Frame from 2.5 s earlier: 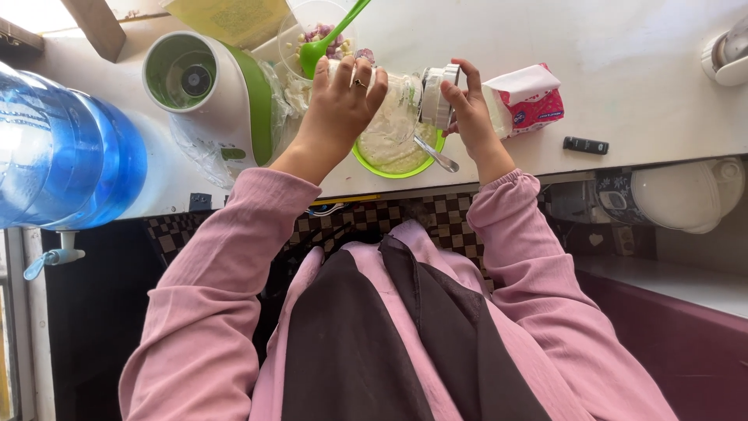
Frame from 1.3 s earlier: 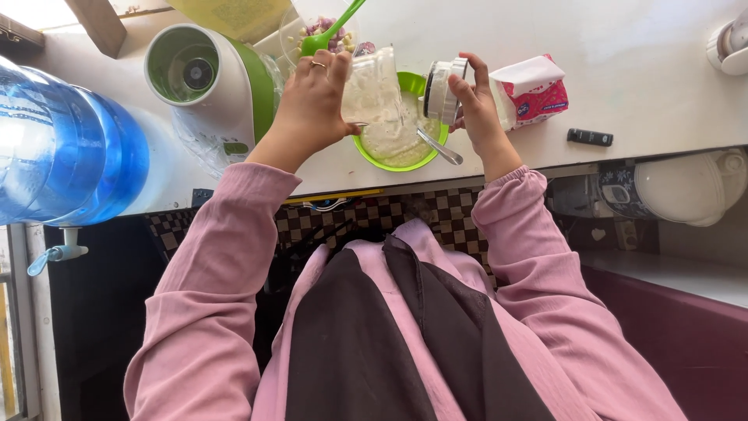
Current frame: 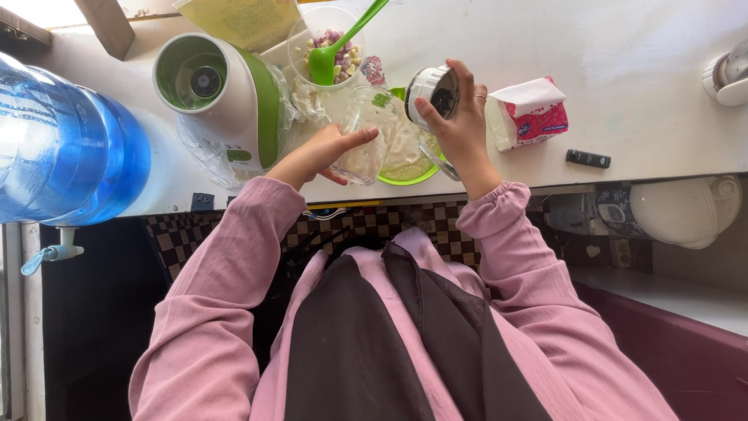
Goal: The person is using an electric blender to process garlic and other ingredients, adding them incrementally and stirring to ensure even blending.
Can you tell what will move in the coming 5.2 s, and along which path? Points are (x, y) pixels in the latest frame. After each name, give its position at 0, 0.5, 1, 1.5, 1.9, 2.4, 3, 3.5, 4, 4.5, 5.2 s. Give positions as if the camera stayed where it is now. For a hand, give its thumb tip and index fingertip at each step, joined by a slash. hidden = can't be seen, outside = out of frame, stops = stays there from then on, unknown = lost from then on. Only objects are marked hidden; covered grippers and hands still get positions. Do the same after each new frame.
clear blender jar: (362, 131) (371, 131) (375, 133) (371, 136) (366, 135) (370, 152) (334, 172) (316, 162) (319, 159) stops
white blender blade lid: (431, 96) (438, 103) (439, 105) (440, 108) (445, 112) (439, 110) (440, 108) (434, 98) (442, 98) (440, 80) (435, 57)
left hand: (378, 130)/(344, 127) (374, 126)/(371, 131) (367, 121)/(370, 122) (356, 124)/(361, 124) (370, 166)/(345, 131) (379, 182)/(340, 131) (371, 192)/(326, 149) (347, 186)/(300, 163) (351, 183)/(306, 161) stops
right hand: (418, 101)/(446, 65) (422, 106)/(450, 74) (427, 103)/(453, 76) (430, 107)/(456, 77) (472, 92)/(450, 85) (470, 87)/(437, 88) (472, 85)/(441, 89) (467, 77)/(435, 80) (478, 78)/(440, 84) (475, 67)/(441, 64) (464, 44)/(435, 44)

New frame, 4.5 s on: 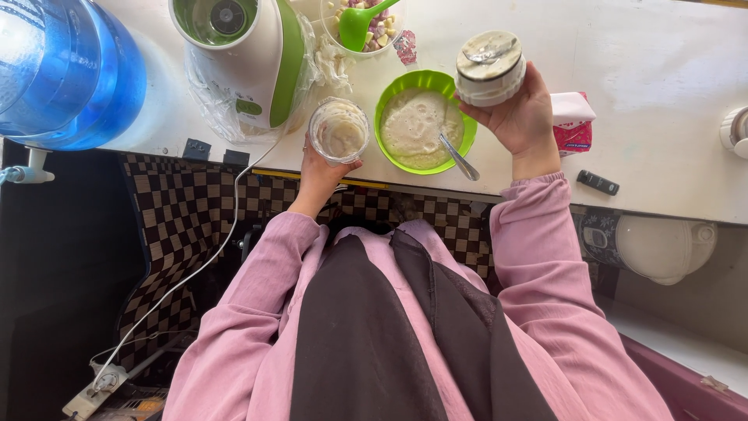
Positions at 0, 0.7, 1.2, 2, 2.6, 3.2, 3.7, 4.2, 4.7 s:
white blender blade lid: (490, 68) (481, 43) (473, 34) (472, 50) stops
green plastic ladle: (365, 18) (365, 18) (365, 18) (365, 18) (365, 18) (369, 14) (379, 16) (408, 4) outside
clear round plastic container: (363, 19) (363, 19) (363, 19) (363, 19) (363, 19) (363, 19) (363, 19) (373, 15) outside
left hand: (361, 164)/(320, 123) (360, 164)/(320, 125) (360, 165)/(319, 124) (361, 165)/(321, 123) (361, 169)/(319, 122) (292, 92)/(295, 66) (328, 31)/outside outside/(335, 4) outside
right hand: (524, 63)/(486, 52) (510, 37)/(479, 30) (497, 30)/(469, 24) (545, 19)/(510, 45) (561, 19)/(538, 34) (435, 9)/outside outside outside outside

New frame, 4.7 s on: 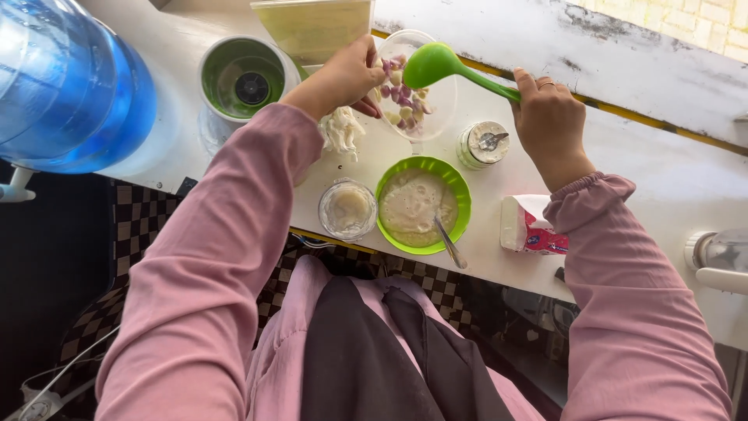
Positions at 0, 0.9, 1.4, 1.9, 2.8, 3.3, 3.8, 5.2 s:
green plastic ladle: (452, 68) (384, 117) (354, 146) (363, 187) (382, 183) (378, 187) (369, 187) (385, 199)
clear round plastic container: (411, 87) (345, 159) (316, 166) (323, 186) (341, 172) (343, 168) (343, 171) (361, 188)
left hand: (388, 70)/(375, 68) (310, 148)/(295, 150) (272, 170)/(276, 126) (284, 197)/(294, 157) (298, 195)/(322, 169) (302, 197)/(321, 173) (303, 201)/(326, 180) (303, 208)/(352, 210)
right hand: (514, 97)/(520, 71) (441, 159)/(465, 162) (425, 191)/(431, 169) (407, 243)/(423, 251) (426, 251)/(429, 226) (418, 253)/(422, 225) (412, 235)/(408, 208) (428, 255)/(424, 225)

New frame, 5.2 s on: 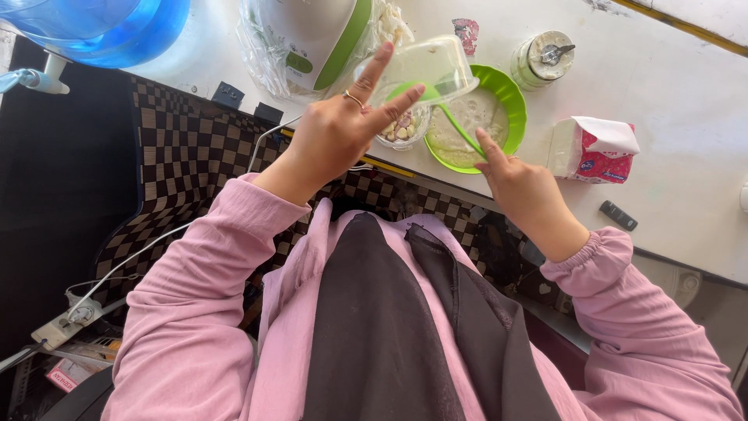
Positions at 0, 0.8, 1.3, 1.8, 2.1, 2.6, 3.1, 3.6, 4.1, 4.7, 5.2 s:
green plastic ladle: (439, 104) (424, 103) (448, 102) (437, 99) (461, 101) (460, 95) (442, 114) (550, 21) (581, 13) (472, 2) (481, 16)
clear round plastic container: (427, 74) (408, 44) (421, 46) (434, 51) (439, 54) (424, 75) (423, 76) (435, 28) (463, 13) (459, 20) (459, 20)
left hand: (359, 97)/(419, 93) (338, 81)/(362, 42) (349, 86)/(391, 66) (358, 95)/(396, 73) (369, 88)/(411, 75) (335, 99)/(397, 98) (333, 97)/(398, 94) (398, 19)/outside (440, 4)/outside (357, 104)/(346, 72) (359, 136)/(346, 107)
right hand: (479, 169)/(480, 134) (467, 172)/(464, 136) (492, 170)/(493, 133) (471, 171)/(474, 134) (495, 172)/(501, 135) (495, 172)/(501, 134) (488, 180)/(486, 147) (554, 129)/(562, 94) (583, 106)/(594, 76) (504, 52)/(510, 26) (523, 30)/(520, 16)

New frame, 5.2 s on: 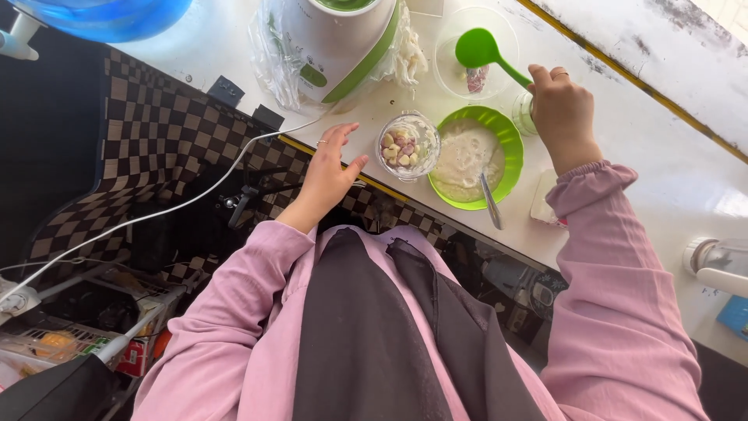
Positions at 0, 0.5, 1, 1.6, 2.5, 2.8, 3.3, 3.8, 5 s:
clear blender jar: (408, 145) (408, 145) (408, 145) (408, 145) (409, 146) (407, 140) (152, 166) (72, 109) (88, 90)
green plastic ladle: (494, 57) (474, 88) (498, 69) (488, 94) (468, 63) stops
left hand: (365, 159)/(356, 128) (348, 160)/(341, 135) (342, 162)/(335, 138) (368, 181)/(357, 140) (411, 177)/(385, 124) (413, 176)/(386, 119) (221, 172)/(132, 168) (123, 129)/(50, 127) (117, 79)/(48, 78)
right hand: (535, 82)/(534, 68) (518, 103)/(522, 80) (543, 139)/(554, 106) (519, 167)/(527, 151) (573, 106)/(555, 90) (596, 150)/(586, 113) (325, 156)/(305, 96) outside outside

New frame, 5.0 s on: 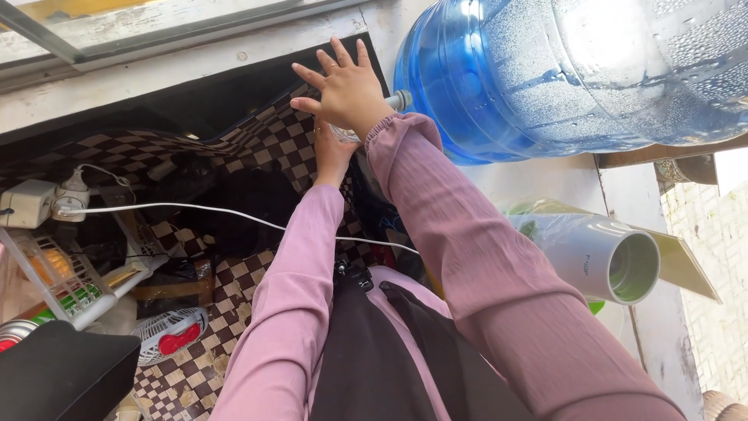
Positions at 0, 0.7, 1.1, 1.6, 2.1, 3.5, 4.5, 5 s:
clear blender jar: (345, 133) (340, 136) (343, 130) (336, 185) (430, 296) (554, 372) (621, 395) (632, 398)
white blender blade lid: (598, 368) (598, 368) (598, 368) (598, 368) (598, 368) (587, 360) outside (655, 401)
left hand: (369, 141)/(326, 103) (365, 138)/(322, 105) (357, 147)/(319, 112) (353, 196)/(314, 166) (436, 324)/(409, 258) (529, 395)/(542, 348) outside/(605, 362) (592, 413)/(629, 368)
right hand: (289, 103)/(293, 63) (286, 105)/(290, 62) (301, 78)/(303, 24) (549, 291)/(534, 206) outside (588, 369)/(659, 411) outside outside

